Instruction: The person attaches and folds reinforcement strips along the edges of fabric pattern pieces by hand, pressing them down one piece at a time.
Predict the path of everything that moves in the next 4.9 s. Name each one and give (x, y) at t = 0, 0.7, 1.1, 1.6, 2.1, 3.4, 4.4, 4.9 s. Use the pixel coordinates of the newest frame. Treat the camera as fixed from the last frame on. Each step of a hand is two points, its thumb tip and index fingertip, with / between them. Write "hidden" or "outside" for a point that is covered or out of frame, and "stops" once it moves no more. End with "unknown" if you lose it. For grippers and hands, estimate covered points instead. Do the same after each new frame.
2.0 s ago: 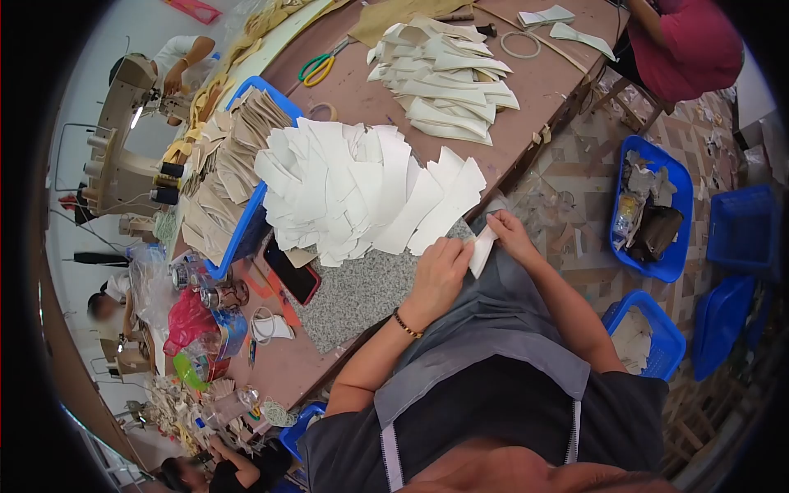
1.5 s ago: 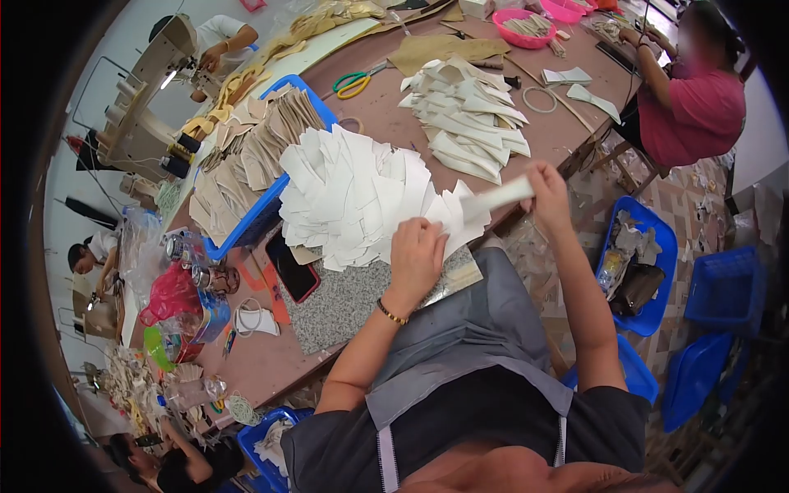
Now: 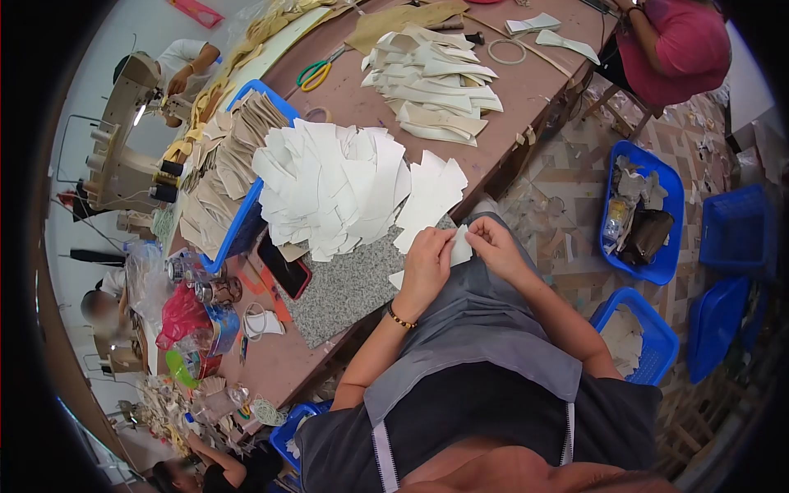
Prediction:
white fabric piece with beige backing: (449, 253) (459, 254) (459, 256) (463, 249) (457, 253) (471, 232) (461, 255) (461, 251)
left hand: (451, 242)/(453, 231) (453, 256)/(461, 233) (444, 265)/(456, 240) (441, 263)/(454, 242) (435, 265)/(451, 245) (449, 260)/(455, 238) (454, 253)/(457, 239) (449, 264)/(458, 244)
right hand: (465, 234)/(468, 233) (459, 219)/(465, 233) (454, 226)/(466, 236) (460, 216)/(465, 233) (463, 215)/(468, 232) (499, 223)/(494, 239) (466, 240)/(470, 243) (460, 229)/(469, 240)

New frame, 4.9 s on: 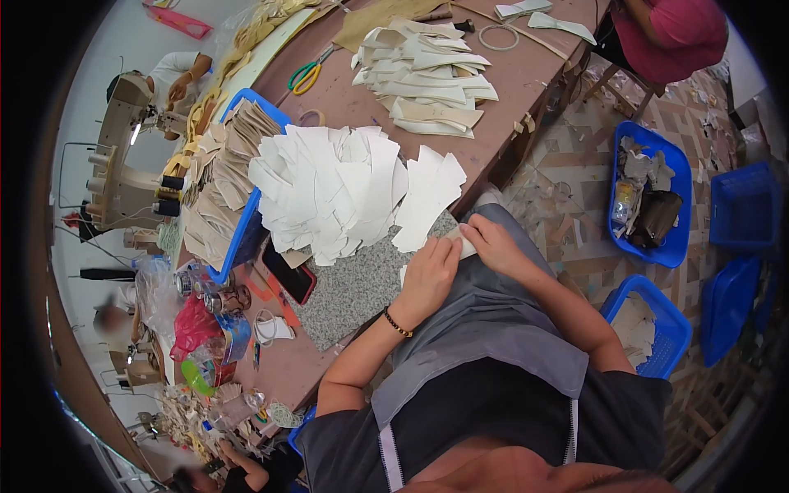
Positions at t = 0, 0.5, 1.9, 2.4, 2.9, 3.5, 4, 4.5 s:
white fabric piece with beige backing: (464, 248) (466, 243) (497, 193) (434, 126) stops
white fabric piece with beige backing: hidden hidden (423, 183) (431, 186) (446, 234) (462, 253) stops
left hand: (451, 262)/(460, 241) (449, 262)/(460, 242) (440, 220)/(431, 209) (436, 217)/(424, 206) (445, 249)/(436, 224) (460, 248)/(461, 236) (457, 260)/(466, 234) (451, 268)/(462, 243)
right hand: (461, 226)/(471, 235) (466, 220)/(472, 232) (522, 158)/(519, 164) (451, 174)/(453, 157) (459, 218)/(456, 202) (470, 236)/(472, 234) (464, 223)/(469, 234) (461, 226)/(471, 238)

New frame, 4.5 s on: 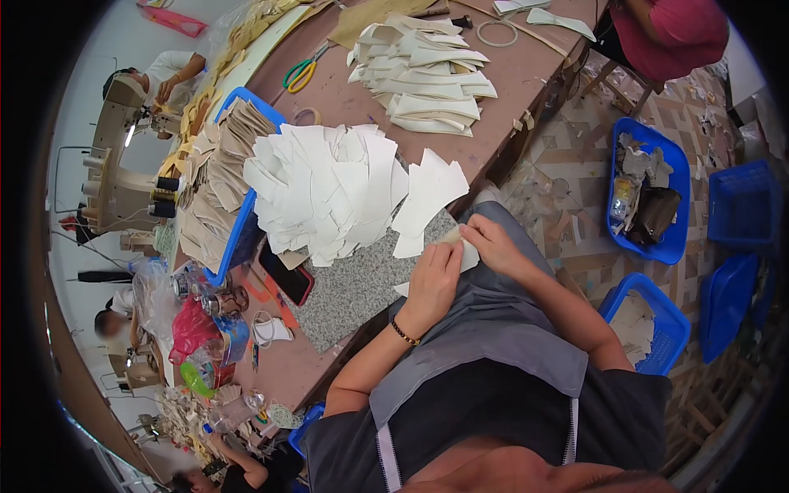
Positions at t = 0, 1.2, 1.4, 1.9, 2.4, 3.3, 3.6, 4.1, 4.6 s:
white fabric piece with beige backing: (465, 255) (463, 250) (467, 244) (471, 237) (473, 236) (466, 249) (465, 249) (468, 246) (463, 251)
left hand: (450, 268)/(462, 243) (442, 265)/(456, 245) (442, 262)/(458, 243) (444, 260)/(459, 239) (455, 268)/(456, 245) (458, 252)/(461, 239) (453, 264)/(462, 241) (452, 267)/(461, 245) (443, 268)/(458, 246)
right hand: (460, 226)/(470, 237) (468, 212)/(473, 225) (468, 209)/(474, 222) (469, 206)/(475, 218) (494, 219)/(491, 231) (468, 229)/(468, 236) (461, 228)/(472, 236) (464, 221)/(468, 238) (467, 216)/(472, 233)

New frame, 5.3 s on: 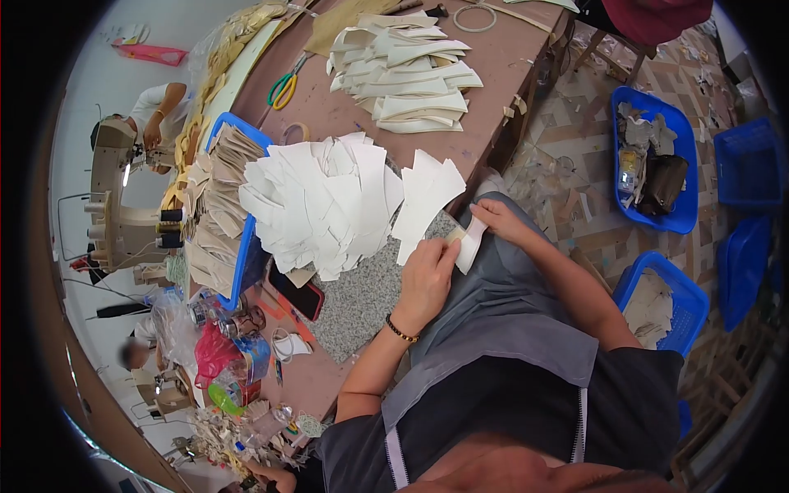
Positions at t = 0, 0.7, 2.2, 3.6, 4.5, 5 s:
white fabric piece with beige backing: (470, 245) (446, 102) (430, 85) stops
white fabric piece with beige backing: (428, 200) (435, 186) (461, 248) (466, 243) (471, 229) (473, 226)
left hand: (446, 264)/(458, 243) (439, 206)/(423, 202) (454, 255)/(462, 236) (444, 263)/(454, 242) (444, 255)/(456, 234) (455, 259)/(451, 238)
right hand: (470, 206)/(479, 221) (481, 80)/(475, 82) (463, 216)/(470, 225) (462, 214)/(474, 226) (471, 201)/(482, 209) (494, 211)/(494, 225)

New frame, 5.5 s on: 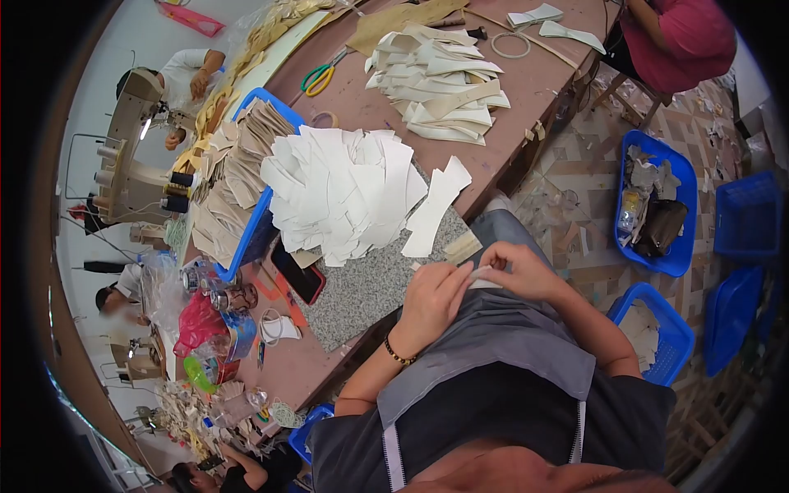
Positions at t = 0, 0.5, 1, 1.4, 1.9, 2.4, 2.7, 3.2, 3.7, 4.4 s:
white fabric piece with beige backing: (483, 280) (477, 252) (477, 250) (475, 249) (468, 253) (473, 253) (477, 250) (501, 225) (453, 110) (453, 110)
white fabric piece with beige backing: (435, 207) (435, 207) (435, 207) (435, 207) (435, 207) (435, 207) (435, 207) (435, 207) (441, 212) (428, 237)
left hand: (466, 283)/(470, 265) (472, 248)/(472, 237) (464, 262)/(476, 241) (459, 265)/(472, 243) (451, 270)/(467, 248) (454, 263)/(470, 244) (455, 263)/(470, 244) (478, 245)/(473, 221) (443, 228)/(431, 207) (408, 241)/(407, 227)
right hand: (482, 273)/(484, 268) (479, 230)/(481, 234) (478, 228)/(483, 235) (474, 227)/(480, 237) (476, 223)/(481, 233) (479, 219)/(484, 230) (484, 218)/(490, 228) (522, 192)/(520, 198) (479, 123)/(485, 113) (454, 222)/(449, 201)

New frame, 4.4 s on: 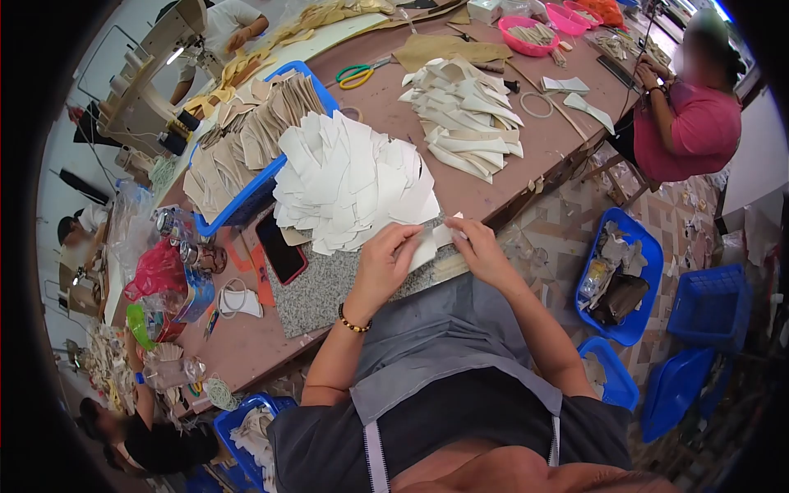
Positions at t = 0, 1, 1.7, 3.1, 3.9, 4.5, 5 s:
white fabric piece with beige backing: (427, 248) (459, 277) (456, 279) (466, 273) (471, 267) (477, 255) (468, 271)
left hand: (417, 243)/(419, 230) (454, 282)/(464, 262) (450, 284)/(456, 263) (446, 278)/(455, 261) (442, 281)/(448, 261) (452, 296)/(458, 273) (458, 271)/(460, 261)
right hand: (453, 241)/(452, 221) (474, 253)/(472, 261) (463, 256)/(469, 266) (475, 246)/(478, 257) (485, 243)/(485, 254) (474, 291)/(475, 285) (475, 256)/(474, 259)

